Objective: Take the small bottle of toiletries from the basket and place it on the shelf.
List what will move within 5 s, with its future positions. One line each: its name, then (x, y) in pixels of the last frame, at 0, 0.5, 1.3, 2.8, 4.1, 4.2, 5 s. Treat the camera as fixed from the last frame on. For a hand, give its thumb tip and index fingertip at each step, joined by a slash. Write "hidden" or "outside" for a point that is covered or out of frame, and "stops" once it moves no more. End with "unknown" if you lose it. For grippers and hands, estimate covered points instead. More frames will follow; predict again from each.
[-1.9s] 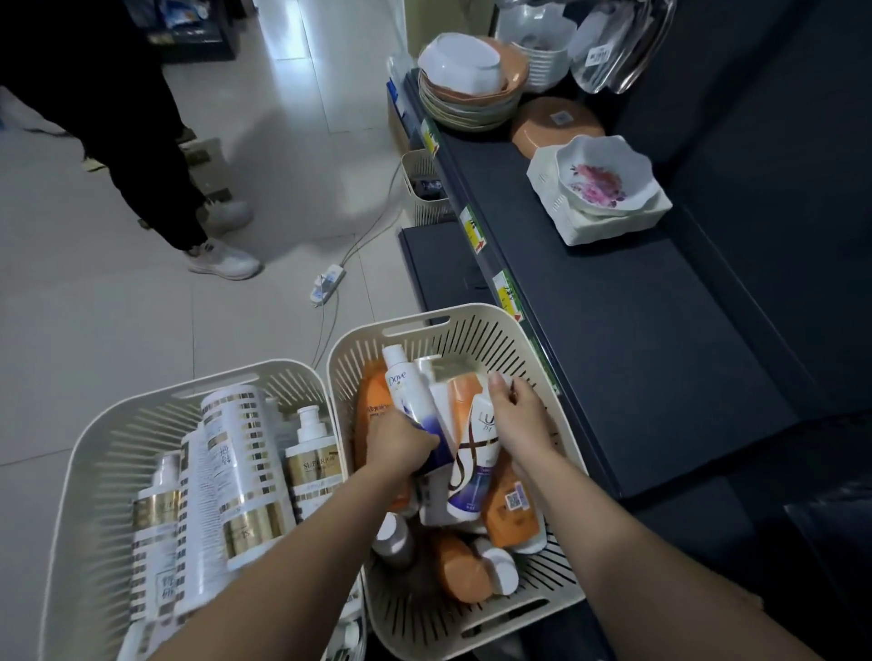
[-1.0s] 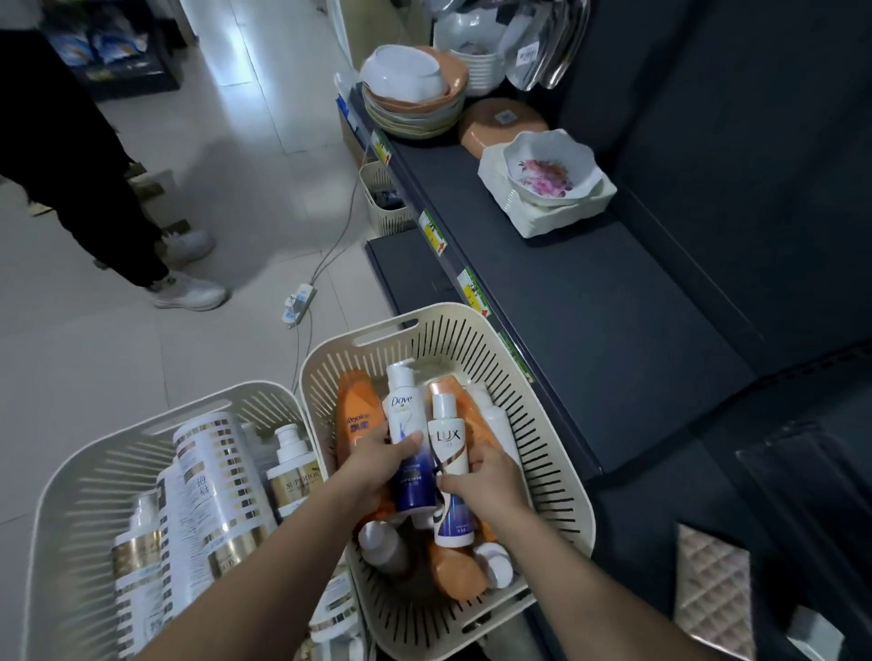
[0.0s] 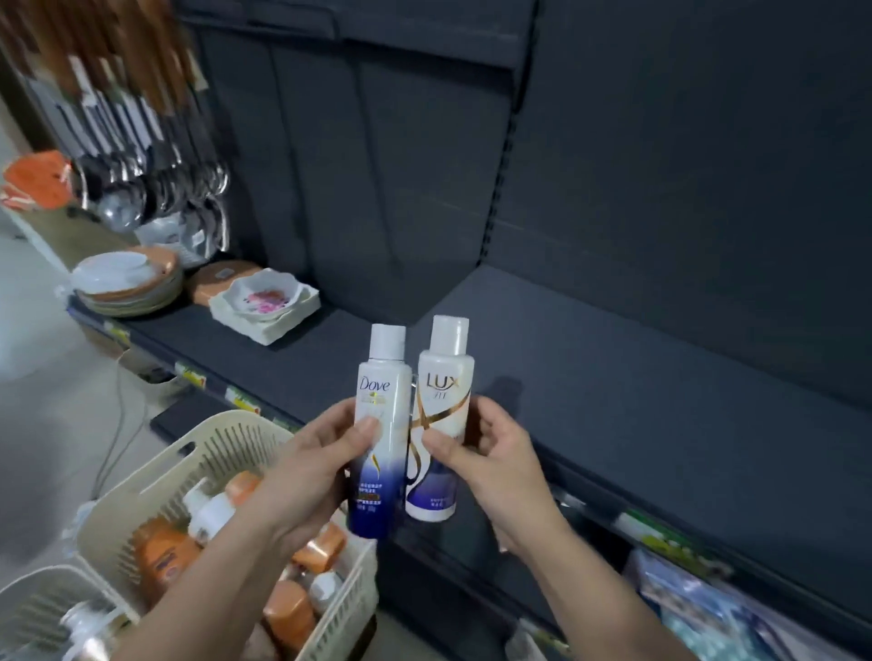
white and blue Dove bottle: (380, 436) outside outside outside hidden hidden hidden
white and purple Lux bottle: (439, 423) outside outside outside hidden hidden hidden
left hand: (385, 420)/(393, 404) outside outside outside outside/(464, 622) outside/(368, 626) (189, 655)/(178, 618)
right hand: (421, 441)/(435, 408) outside outside outside (663, 648)/(614, 534) (571, 651)/(528, 535) (291, 598)/(277, 542)

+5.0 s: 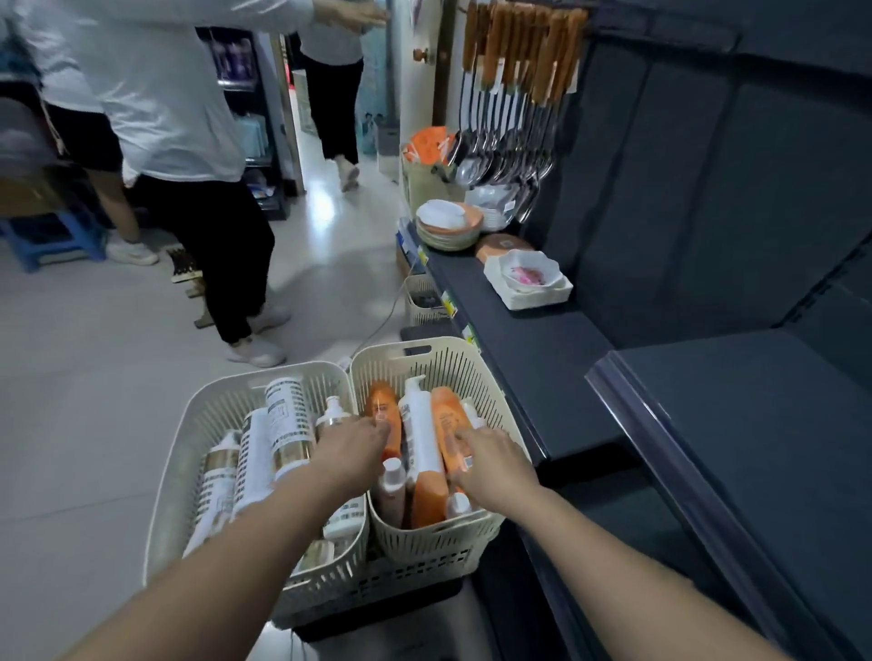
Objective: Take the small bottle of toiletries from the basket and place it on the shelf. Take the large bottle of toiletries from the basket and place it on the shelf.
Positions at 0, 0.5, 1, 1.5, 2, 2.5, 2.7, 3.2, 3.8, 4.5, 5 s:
orange Rejoice shampoo bottle: (428, 502) (428, 502) (434, 495) (420, 458) (406, 425) (404, 433) (413, 430) (429, 380) (462, 339) (707, 534) hidden
white and pink Dove bottle: (458, 508) (453, 500) (458, 474) (464, 450) (461, 411) (470, 430) (471, 438) (481, 416) (510, 373) (837, 639) hidden
left hand: (378, 458)/(382, 434) (392, 475)/(396, 459) (427, 512)/(446, 475) (431, 447)/(427, 437) (406, 362)/(398, 382) (401, 375)/(395, 397) (411, 387)/(406, 396) (433, 335)/(432, 335) (493, 300)/(489, 306) (787, 403)/(771, 399) unknown
right hand: (447, 474)/(456, 435) (449, 491)/(451, 484) (450, 502)/(459, 492) (470, 427)/(476, 427) (480, 371)/(473, 381) (503, 370)/(478, 392) (497, 387)/(471, 402) (473, 381)/(483, 382) (513, 348)/(531, 331) (863, 563)/outside unknown

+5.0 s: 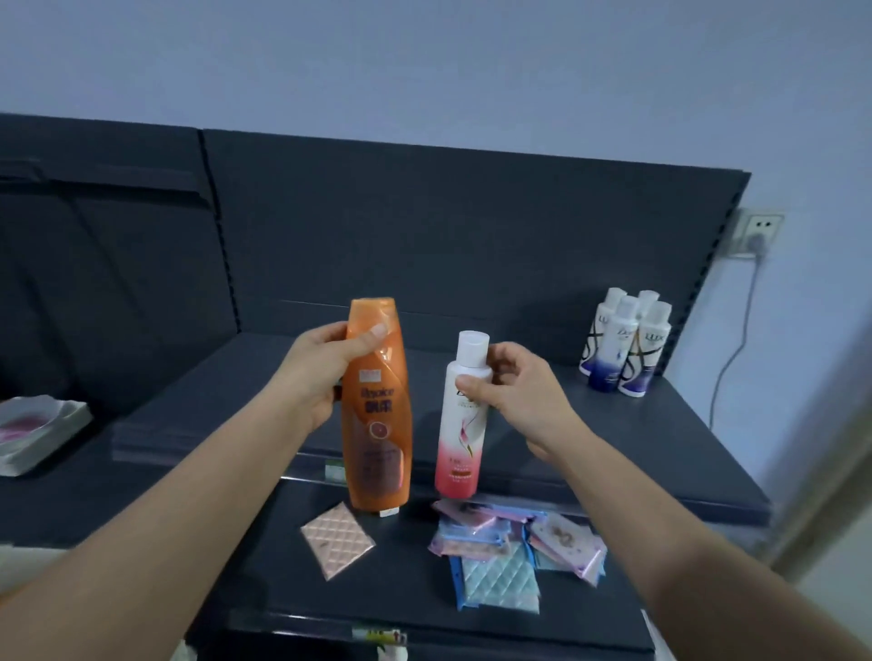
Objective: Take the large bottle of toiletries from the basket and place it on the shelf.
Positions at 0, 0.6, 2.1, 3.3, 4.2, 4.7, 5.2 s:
orange Rejoice shampoo bottle: (376, 406) (524, 316) (583, 299) (597, 319) hidden hidden hidden
white and pink Dove bottle: (463, 417) (593, 366) (630, 348) (651, 351) hidden hidden hidden
orange Rejoice shampoo bottle: (29, 634) (29, 634) (29, 634) (29, 634) (29, 634) (27, 635) (47, 641)
left hand: (388, 326)/(380, 328) (531, 286)/(524, 284) (575, 288)/(568, 278) (315, 487)/(278, 451) outside outside outside
right hand: (456, 385)/(470, 363) (591, 352)/(600, 336) (628, 344)/(633, 323) (421, 462)/(405, 419) outside/(28, 615) (32, 648)/(38, 620) (21, 656)/(58, 629)

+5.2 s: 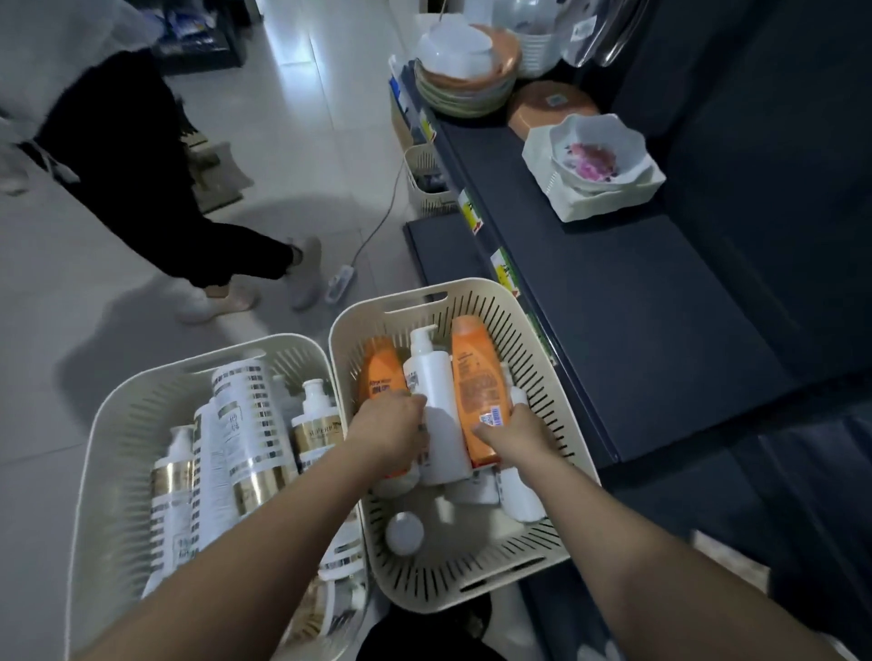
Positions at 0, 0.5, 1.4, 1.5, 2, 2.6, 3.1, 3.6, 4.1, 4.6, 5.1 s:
white and pink Dove bottle: (405, 533) (405, 533) (405, 533) (405, 533) (405, 533) (444, 509) (434, 521) (441, 502) (454, 445) (490, 544) outside
white and pink Dove bottle: hidden (467, 381) (477, 429) (477, 430) (477, 438) (482, 451) (482, 451) (492, 475) (546, 439) (640, 592) outside
orange Rejoice shampoo bottle: (481, 390) (441, 380) (403, 389) (403, 391) (405, 390) (420, 400) (420, 400) (420, 400) (420, 400) (420, 400) hidden
left hand: (426, 426)/(420, 412) (455, 346)/(439, 372) (415, 376)/(402, 374) (415, 376)/(402, 373) (415, 369)/(402, 372) (415, 536)/(434, 530) (428, 520)/(434, 486) (435, 492)/(444, 464) (448, 354)/(474, 376) (630, 515)/(571, 471) outside
right hand: (473, 423)/(498, 418) (434, 434)/(466, 409) (427, 368)/(467, 370) (426, 371)/(456, 373) (448, 381)/(452, 388) (448, 401)/(450, 388) (464, 407)/(468, 380) (473, 454)/(492, 428) (548, 388)/(563, 380) (684, 472)/(675, 471) outside

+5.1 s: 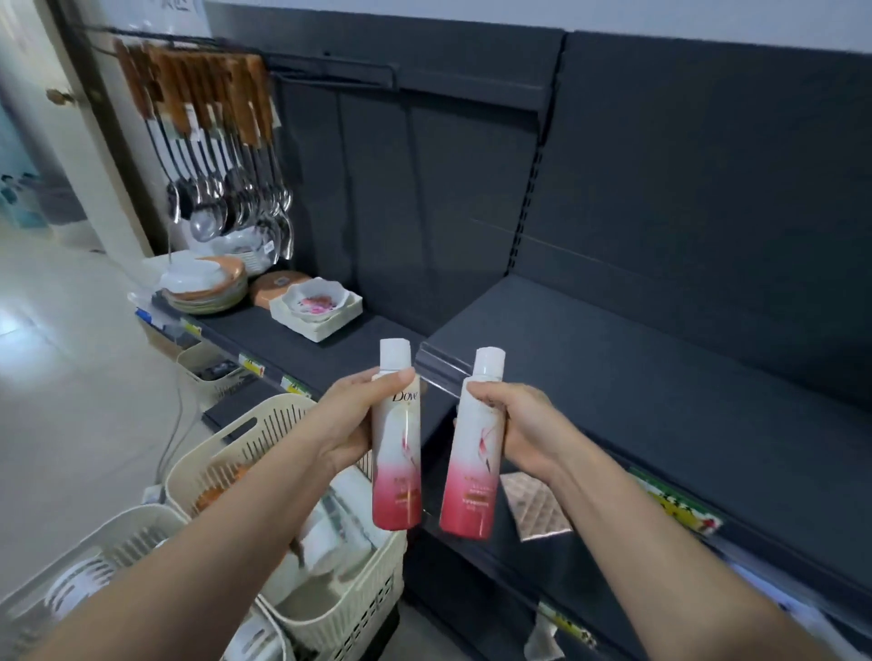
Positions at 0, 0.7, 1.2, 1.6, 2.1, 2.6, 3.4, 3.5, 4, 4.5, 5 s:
white and pink Dove bottle: (396, 436) (710, 457) outside outside outside outside outside outside outside outside outside
white and pink Dove bottle: (476, 446) (795, 495) outside outside outside outside outside outside outside stops
left hand: (416, 377)/(419, 380) (777, 401)/(770, 399) outside outside outside outside outside outside outside outside (698, 538)/(653, 491)
right hand: (463, 390)/(465, 395) (811, 446)/(831, 427) outside outside outside outside outside outside outside outside (822, 567)/(784, 489)

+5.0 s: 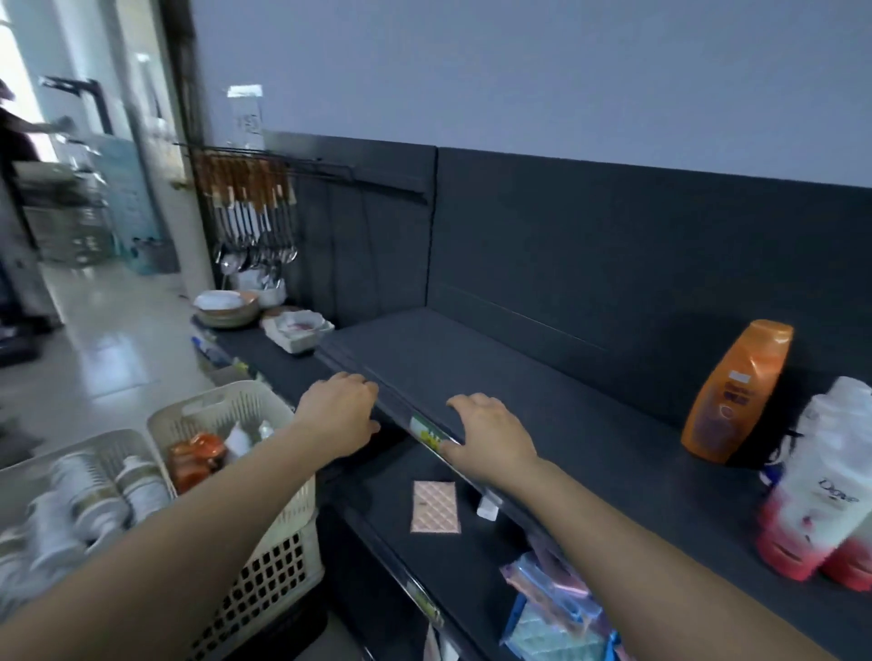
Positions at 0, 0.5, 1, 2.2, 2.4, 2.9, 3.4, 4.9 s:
orange Rejoice shampoo bottle: (207, 447) (207, 447) (207, 447) (208, 441) (221, 439) (234, 435) (231, 405) (547, 376)
orange Rejoice shampoo bottle: (188, 469) (188, 469) (188, 469) (191, 478) (200, 479) (210, 462) (210, 450) (476, 357)
left hand: (380, 418)/(370, 395) (191, 414)/(187, 403) (158, 435)/(155, 433) (198, 463)/(165, 453) (190, 455)/(181, 463) (210, 435)/(205, 448) (203, 423)/(214, 430) (477, 342)/(490, 343)
right hand: (439, 437)/(448, 401) (243, 419)/(258, 391) (207, 427)/(218, 411) (197, 442)/(214, 443) (220, 443)/(227, 445) (232, 422)/(229, 442) (208, 399)/(233, 421) (518, 392)/(563, 378)

